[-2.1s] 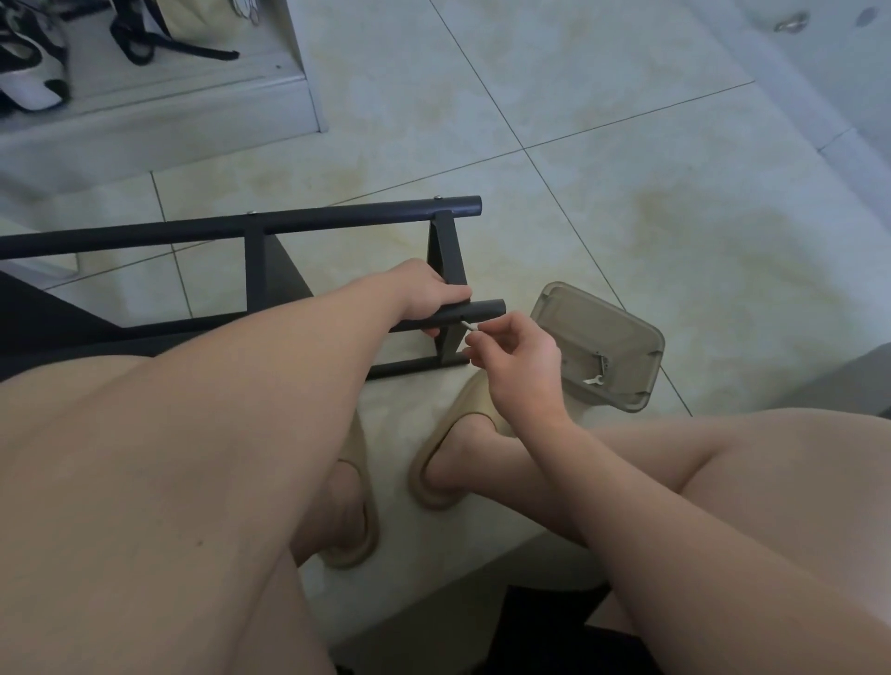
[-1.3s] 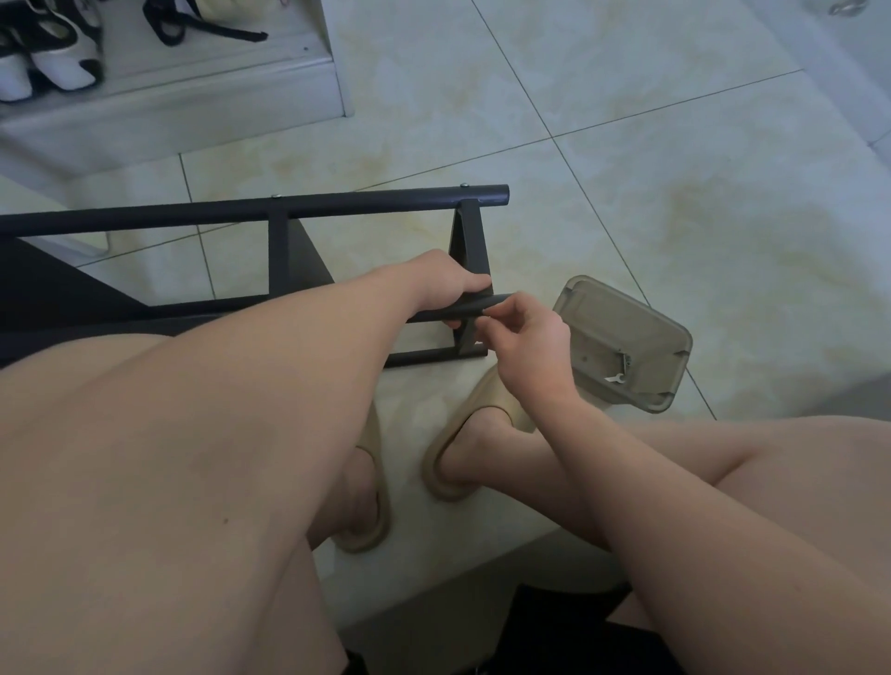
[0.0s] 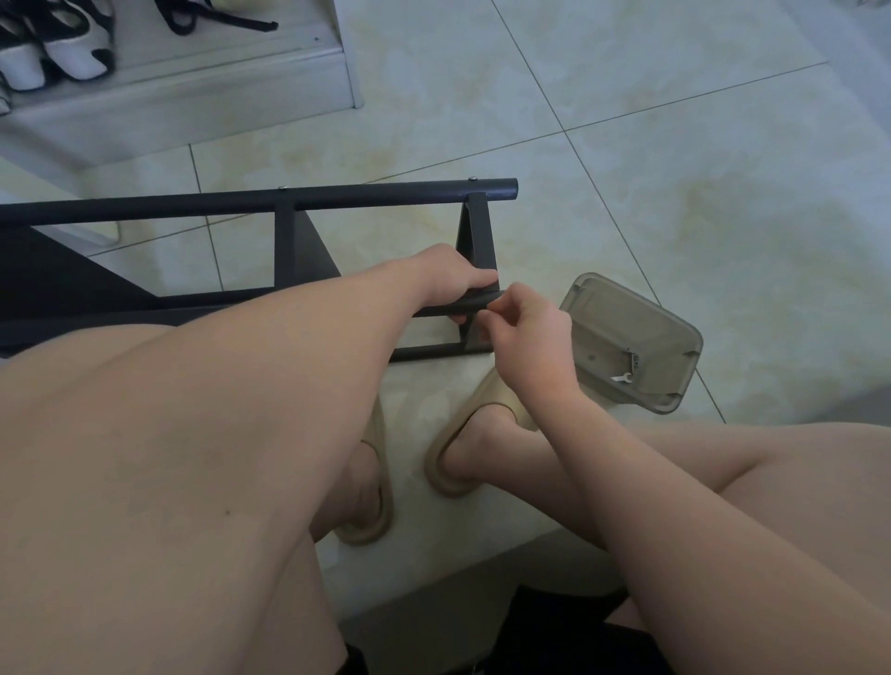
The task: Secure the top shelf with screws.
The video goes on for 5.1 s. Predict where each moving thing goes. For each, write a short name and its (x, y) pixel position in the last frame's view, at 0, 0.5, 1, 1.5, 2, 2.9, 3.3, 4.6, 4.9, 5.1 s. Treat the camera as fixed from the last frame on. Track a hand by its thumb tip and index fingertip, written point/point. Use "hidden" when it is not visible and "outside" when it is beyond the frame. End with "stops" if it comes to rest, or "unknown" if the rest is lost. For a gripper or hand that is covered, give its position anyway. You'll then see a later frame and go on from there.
black three-tier shelf rack: (298, 264) (298, 264) (298, 264) (298, 264) (297, 263) (280, 218) (276, 198) (393, 218) stops
left hand: (494, 279)/(477, 306) (496, 280)/(482, 306) (496, 279)/(480, 305) (494, 278)/(477, 302) (490, 279)/(476, 303) (432, 195)/(426, 221) (465, 160)/(465, 160) (568, 349)/(556, 345) stops
right hand: (489, 315)/(492, 322) (489, 312)/(495, 317) (491, 316)/(494, 316) (492, 304)/(496, 318) (494, 304)/(493, 326) (469, 198)/(484, 195) (510, 234)/(514, 189) (648, 359)/(640, 360) (638, 351)/(628, 353) (629, 351)/(625, 350)

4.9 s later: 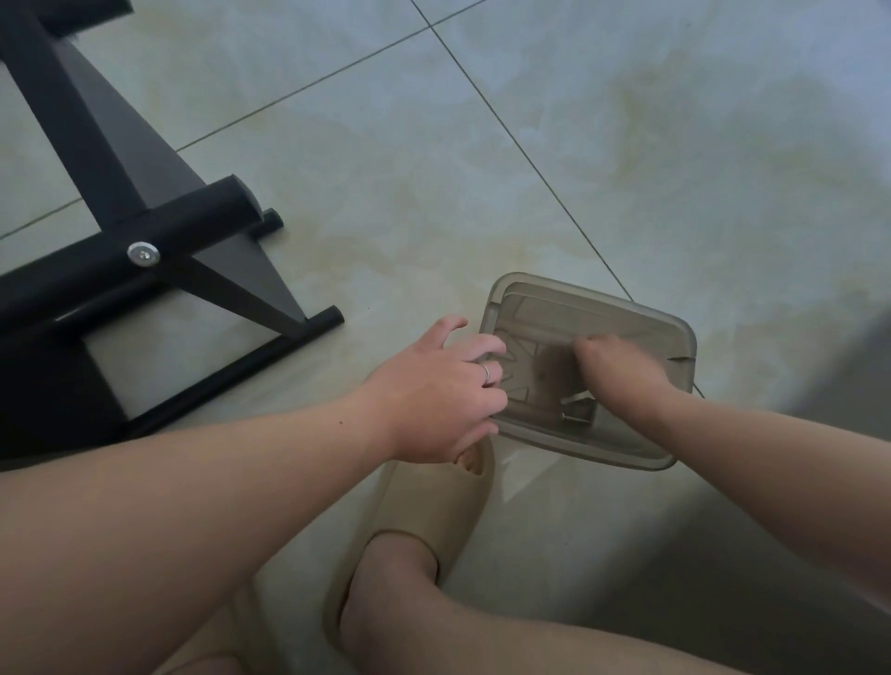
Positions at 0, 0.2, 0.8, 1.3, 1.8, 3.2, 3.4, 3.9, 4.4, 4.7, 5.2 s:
black three-tier shelf rack: (70, 290) (70, 290) (70, 290) (70, 290) outside outside outside outside outside outside outside
small metal nut: hidden (571, 366) (539, 259) hidden hidden hidden hidden hidden hidden hidden hidden
left hand: (492, 422)/(476, 410) (494, 422)/(477, 410) (431, 345)/(411, 365) outside outside outside outside (79, 656)/(125, 650) (253, 530)/(276, 531) (279, 542)/(322, 535) (291, 596)/(299, 605)
right hand: (597, 358)/(584, 359) (585, 361)/(578, 356) (548, 263)/(540, 269) unknown

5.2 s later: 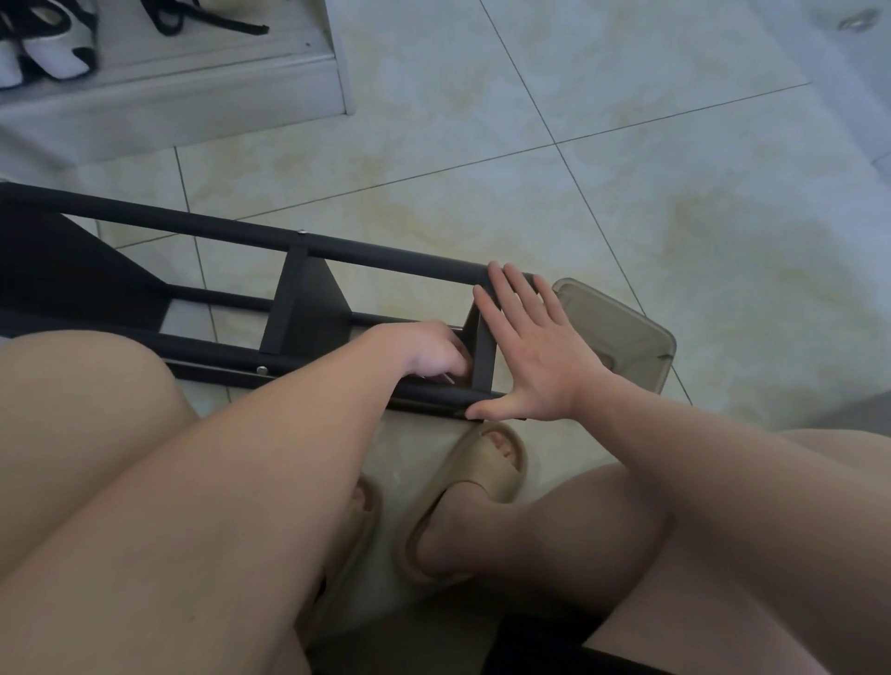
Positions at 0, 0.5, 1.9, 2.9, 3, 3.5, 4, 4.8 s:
left hand: (463, 377)/(464, 384) (468, 384)/(466, 386) (470, 389)/(463, 394) (465, 391)/(471, 405) (470, 393)/(467, 403) (469, 392)/(464, 401) stops

